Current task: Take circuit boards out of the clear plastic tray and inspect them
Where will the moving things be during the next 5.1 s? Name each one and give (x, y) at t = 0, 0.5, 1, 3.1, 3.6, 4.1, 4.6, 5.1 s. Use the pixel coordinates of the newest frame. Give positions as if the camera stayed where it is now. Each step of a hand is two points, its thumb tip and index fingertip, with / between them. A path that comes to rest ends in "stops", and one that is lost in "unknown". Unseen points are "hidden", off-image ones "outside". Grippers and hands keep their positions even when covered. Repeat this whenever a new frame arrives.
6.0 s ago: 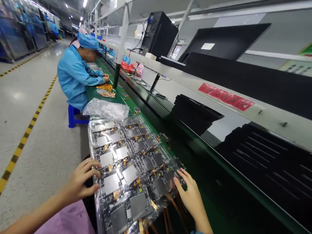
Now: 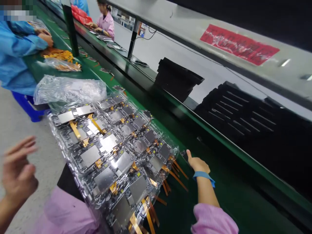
clear plastic tray of circuit boards: (115, 159) (115, 159) (115, 159) (111, 154) (118, 155) (124, 156) (120, 152) (118, 155)
circuit board with orange ribbon: (185, 155) (191, 149) (92, 129) (76, 134) stops
circuit board with orange ribbon: hidden hidden hidden (168, 131) (169, 132) (176, 113) (100, 118) (95, 124)
left hand: (47, 166)/(53, 153) (82, 174)/(89, 168) (83, 172)/(90, 161) (66, 141)/(60, 131) unknown
right hand: (187, 150)/(191, 164) (193, 146)/(196, 145) (102, 116)/(110, 113) (164, 132)/(169, 131) (169, 131)/(173, 130) (181, 109)/(186, 107) (105, 112)/(104, 107) (160, 138)/(168, 131)

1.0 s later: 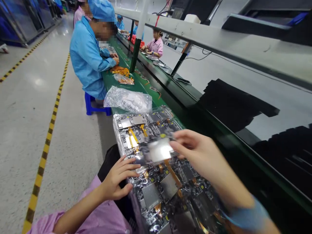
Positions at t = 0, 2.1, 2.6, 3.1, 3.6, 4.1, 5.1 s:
clear plastic tray of circuit boards: (161, 175) (152, 174) (159, 178) (166, 182) (162, 175) (158, 177) (153, 174)
circuit board with orange ribbon: (159, 150) (133, 145) stops
circuit board with orange ribbon: hidden (214, 167) (218, 171) (248, 158) (151, 134) (147, 140) (147, 140)
left hand: (132, 183)/(138, 175) (120, 147)/(116, 135) unknown
right hand: (170, 141)/(172, 138) (208, 168)/(215, 168) (216, 169)/(223, 170) (255, 153)/(264, 153) (155, 129)/(154, 125) (210, 177)/(219, 170) (224, 188)/(214, 177)

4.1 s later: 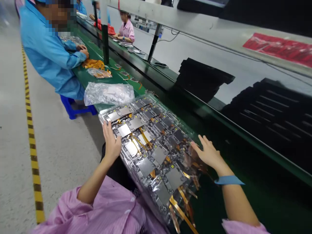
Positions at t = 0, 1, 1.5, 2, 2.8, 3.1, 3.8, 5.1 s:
clear plastic tray of circuit boards: (151, 153) (151, 153) (159, 156) (170, 153) (166, 152) (164, 152) (160, 143) (160, 143)
circuit board with orange ribbon: hidden (216, 133) (216, 133) (216, 133) (216, 133) (203, 135) (211, 120) (137, 147)
left hand: (117, 136)/(109, 121) (113, 136)/(102, 124) (114, 142)/(118, 142) (115, 109)/(107, 102) unknown
right hand: (190, 140)/(196, 134) (200, 145)/(193, 140) (203, 146)/(195, 141) (205, 144)/(197, 139) (209, 138)/(202, 141) (188, 134)/(195, 141) (214, 125)/(217, 123) (171, 113)/(179, 117)

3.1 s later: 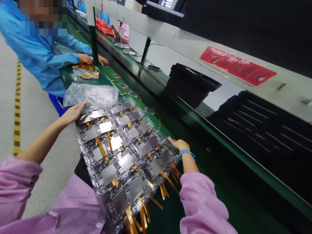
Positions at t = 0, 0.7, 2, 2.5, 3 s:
clear plastic tray of circuit boards: (124, 156) (119, 147) stops
circuit board with orange ribbon: (172, 140) (167, 126) (103, 149) stops
circuit board with orange ribbon: (150, 110) (150, 110) hidden (165, 116) (119, 139)
left hand: (85, 104)/(87, 105) (78, 131)/(74, 126) (83, 145)/(77, 133) (102, 136)/(107, 129) (104, 145)/(112, 139)
right hand: (168, 138)/(174, 145) (181, 131)/(186, 129) (153, 116)/(162, 120) (167, 115)/(169, 114) (122, 130)/(124, 128)

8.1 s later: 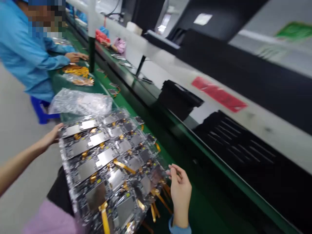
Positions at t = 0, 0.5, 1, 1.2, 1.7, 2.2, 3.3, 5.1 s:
circuit board with orange ribbon: (152, 139) (152, 139) (155, 147) (156, 151) (168, 149) (130, 137) (108, 179) (113, 176)
right hand: (170, 169)/(169, 167) (193, 200)/(189, 194) (193, 199)/(188, 192) (191, 197)/(187, 191) (189, 194)/(186, 190) (182, 187)/(184, 184) (180, 187)/(182, 184) unknown

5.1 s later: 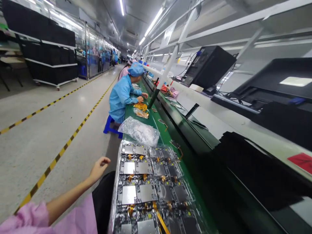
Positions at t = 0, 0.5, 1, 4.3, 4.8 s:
circuit board with orange ribbon: hidden hidden hidden (210, 193) (235, 227)
left hand: (107, 163)/(108, 162) (111, 177)/(114, 176) (112, 177)/(114, 173) unknown

